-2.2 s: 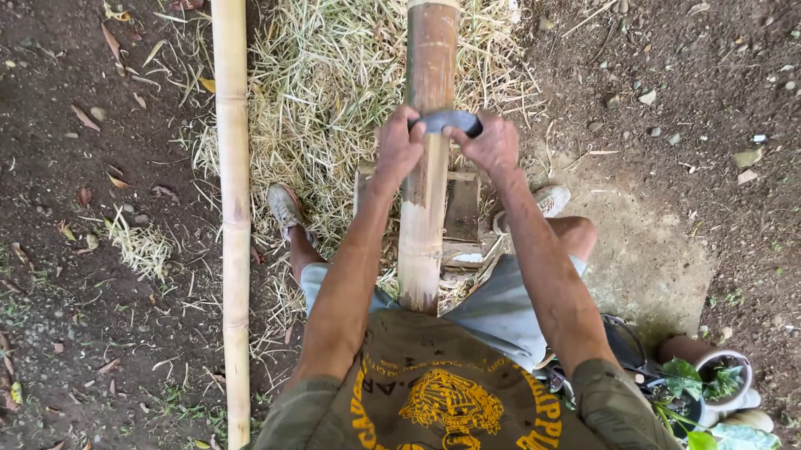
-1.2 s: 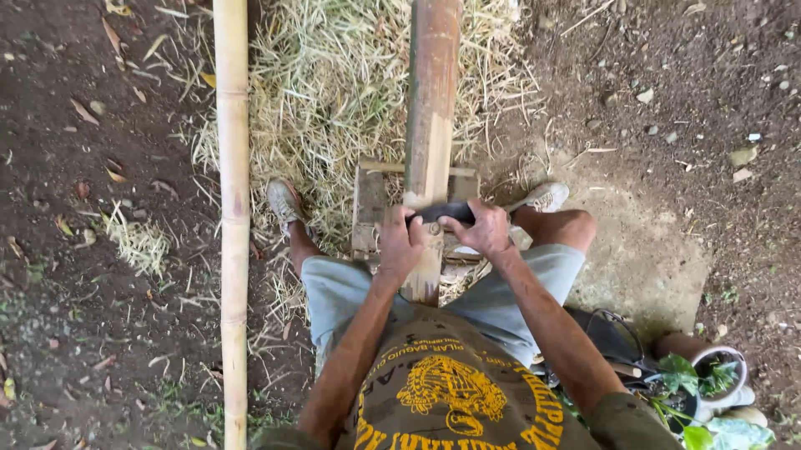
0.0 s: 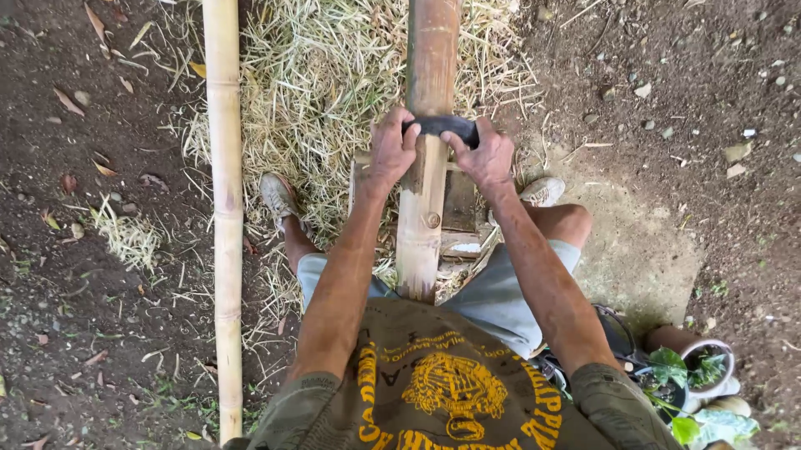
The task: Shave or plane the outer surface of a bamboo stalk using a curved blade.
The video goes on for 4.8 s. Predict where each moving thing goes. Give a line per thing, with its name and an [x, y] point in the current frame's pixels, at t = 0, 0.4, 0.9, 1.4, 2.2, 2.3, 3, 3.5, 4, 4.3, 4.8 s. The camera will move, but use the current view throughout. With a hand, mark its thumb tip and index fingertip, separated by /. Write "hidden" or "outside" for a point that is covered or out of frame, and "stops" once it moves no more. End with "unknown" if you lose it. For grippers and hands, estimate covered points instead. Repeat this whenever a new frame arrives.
curved steel blade: [447, 124] [443, 203] [448, 169] [449, 173] [450, 159] [449, 180] [448, 132] [447, 96] [446, 175] [441, 225] [450, 122]
left hand: [415, 127]/[410, 122] [413, 212]/[406, 204] [418, 176]/[412, 170] [413, 183]/[411, 176] [416, 163]/[414, 158] [415, 184]/[414, 181] [418, 140]/[413, 135] [417, 107]/[412, 100] [414, 179]/[408, 171] [410, 234]/[404, 233] [420, 131]/[415, 129]
right hand: [442, 134]/[472, 134] [438, 214]/[465, 206] [445, 178]/[473, 176] [445, 185]/[476, 180] [449, 170]/[478, 170] [448, 190]/[476, 188] [447, 146]/[478, 144] [445, 110]/[476, 110] [445, 186]/[472, 184] [442, 238]/[462, 226] [450, 135]/[482, 130]

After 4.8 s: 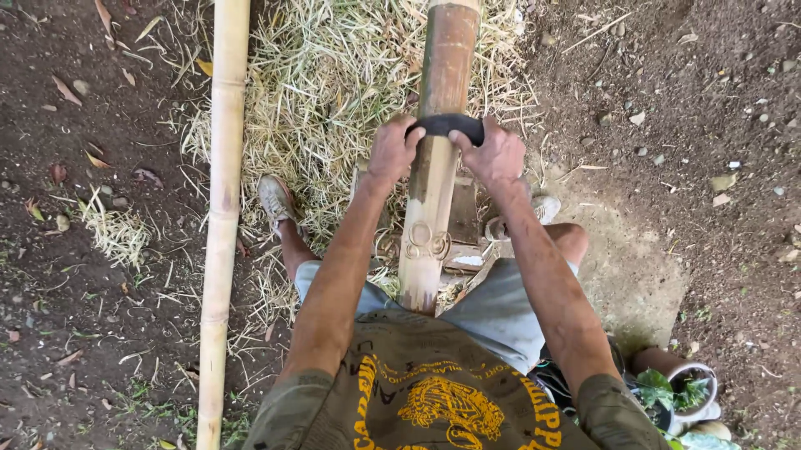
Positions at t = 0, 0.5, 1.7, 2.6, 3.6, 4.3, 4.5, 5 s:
curved steel blade: [452, 122] [449, 103] [446, 185] [449, 138] [446, 134] [445, 130] [441, 173] [448, 231]
left hand: [422, 130]/[417, 128] [419, 106]/[417, 98] [416, 193]/[412, 190] [418, 147]/[415, 141] [416, 143]/[415, 141] [414, 139]/[410, 134] [412, 181]/[407, 177] [393, 234]/[391, 227]
right hand: [452, 134]/[483, 133] [450, 114]/[478, 115] [447, 196]/[473, 194] [452, 149]/[478, 149] [449, 145]/[480, 142] [447, 142]/[475, 139] [444, 184]/[470, 184] [452, 240]/[478, 239]

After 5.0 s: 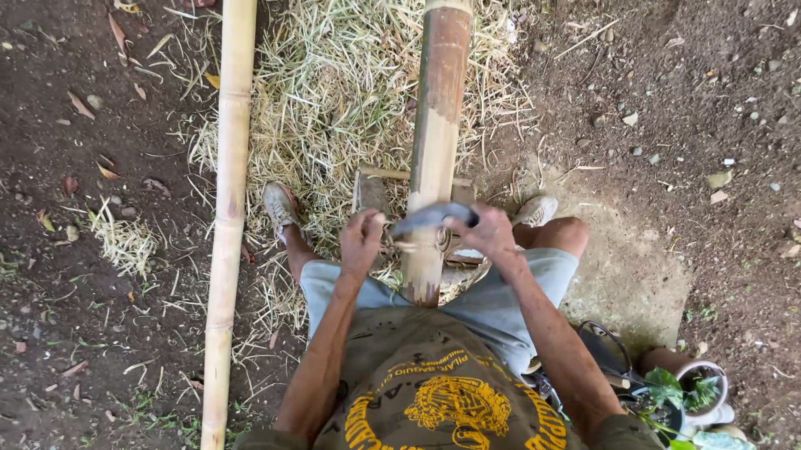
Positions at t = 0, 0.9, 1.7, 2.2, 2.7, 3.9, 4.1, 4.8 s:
curved steel blade: [441, 214] [441, 204] [454, 99] [452, 83] [446, 139] [450, 84] [448, 92] [438, 167]
partly shaved green-brown bamboo stalk: [436, 150] [441, 123] [423, 130] stops
left hand: [386, 219]/[384, 213] [448, 240]/[412, 224] [423, 98]/[423, 90] [418, 82]/[416, 72] [412, 141]/[407, 133] [417, 82]/[415, 80] [414, 91]/[411, 85] [401, 176]/[399, 169]
right hand: [445, 222]/[470, 221] [449, 215]/[449, 225] [454, 111]/[471, 118] [450, 95]/[471, 104] [443, 149]/[465, 150] [444, 100]/[467, 105] [443, 106]/[466, 110] [433, 177]/[451, 168]

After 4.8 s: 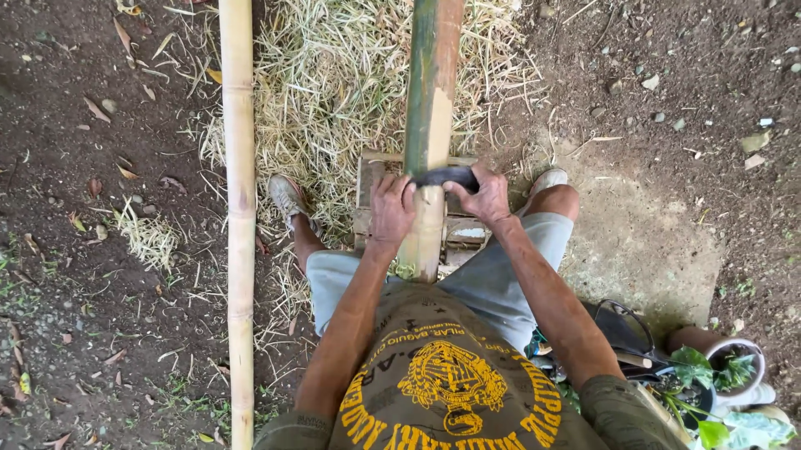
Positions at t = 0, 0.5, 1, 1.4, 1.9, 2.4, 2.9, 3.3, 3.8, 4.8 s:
curved steel blade: [449, 175] [451, 147] [454, 84] [448, 115] [447, 154] [446, 206] [449, 90] [448, 93] [451, 141] [445, 159]
left hand: [411, 186]/[409, 178] [420, 157]/[419, 143] [421, 84]/[416, 78] [420, 119]/[413, 113] [418, 158]/[412, 154] [414, 221]/[411, 214] [415, 99]/[411, 95] [415, 97]/[411, 93] [418, 145]/[414, 140] [410, 170]/[412, 165]
right hand: [444, 185]/[463, 175] [451, 158]/[470, 154] [451, 98]/[477, 96] [448, 127]/[475, 122] [446, 165]/[472, 160] [447, 216]/[467, 207] [450, 104]/[479, 106] [449, 105]/[479, 110] [452, 152]/[478, 153] [444, 169]/[472, 162]

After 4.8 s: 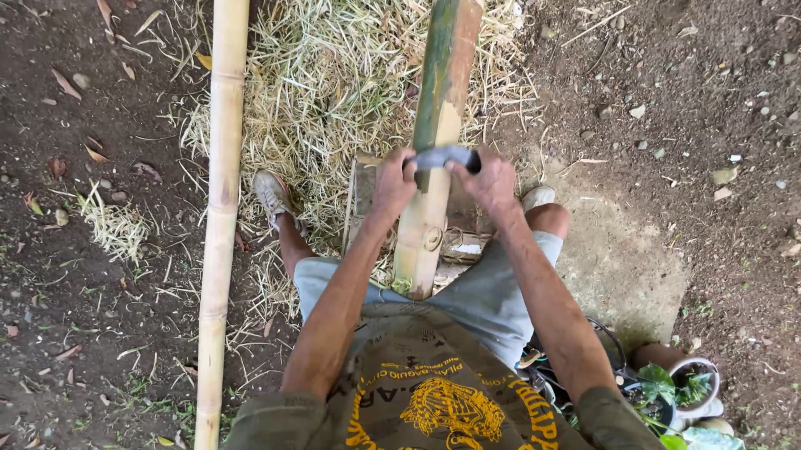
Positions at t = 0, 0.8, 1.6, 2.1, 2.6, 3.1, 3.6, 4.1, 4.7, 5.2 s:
curved steel blade: [447, 155] [453, 124] [439, 216] [448, 150] [461, 88] [456, 158] [439, 217] [457, 138] [462, 98] [457, 151]
left hand: [411, 163]/[413, 158] [418, 128]/[416, 119] [404, 228]/[399, 221] [409, 159]/[406, 157] [425, 86]/[422, 81] [419, 162]/[416, 156] [401, 235]/[394, 235] [420, 146]/[416, 139] [425, 96]/[422, 88] [421, 153]/[418, 146]
right hand: [447, 165]/[474, 161] [452, 134]/[477, 137] [437, 226]/[459, 218] [447, 162]/[479, 163] [460, 101]/[490, 109] [456, 168]/[484, 170] [437, 229]/[459, 218] [457, 150]/[483, 149] [463, 111]/[491, 118] [460, 163]/[488, 167]

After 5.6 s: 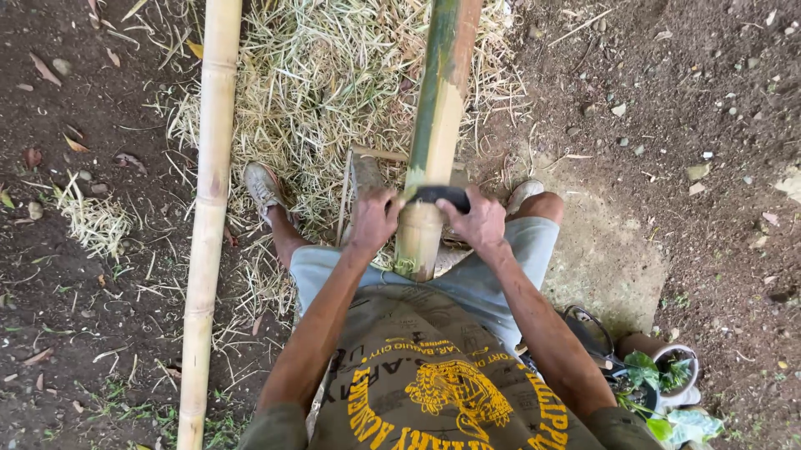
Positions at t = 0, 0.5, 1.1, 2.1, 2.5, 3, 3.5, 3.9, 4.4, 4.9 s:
curved steel blade: [439, 194] [444, 143] [448, 79] [440, 182] [429, 204] [418, 204] [422, 224] [420, 230] [418, 235] [452, 178]
partly shaved green-brown bamboo stalk: [437, 131] [437, 131] [437, 131] [437, 131] [437, 131] [438, 146] [441, 147] [439, 151] [433, 160] [441, 150]
left hand: [401, 201]/[399, 193] [403, 152]/[398, 151] [410, 85]/[405, 75] [397, 190]/[394, 181] [343, 213]/[334, 198] [420, 281]/[398, 259] [429, 309]/[422, 291] [431, 306]/[404, 286] [415, 309]/[381, 311] [404, 287]/[398, 289]
right hand: [440, 202]/[463, 198] [451, 156]/[469, 152] [456, 94]/[478, 99] [445, 192]/[468, 189] [439, 216]/[452, 202] [429, 218]/[439, 209] [435, 236]/[432, 232] [430, 244]/[430, 234] [427, 249]/[432, 227] [460, 198]/[463, 209]

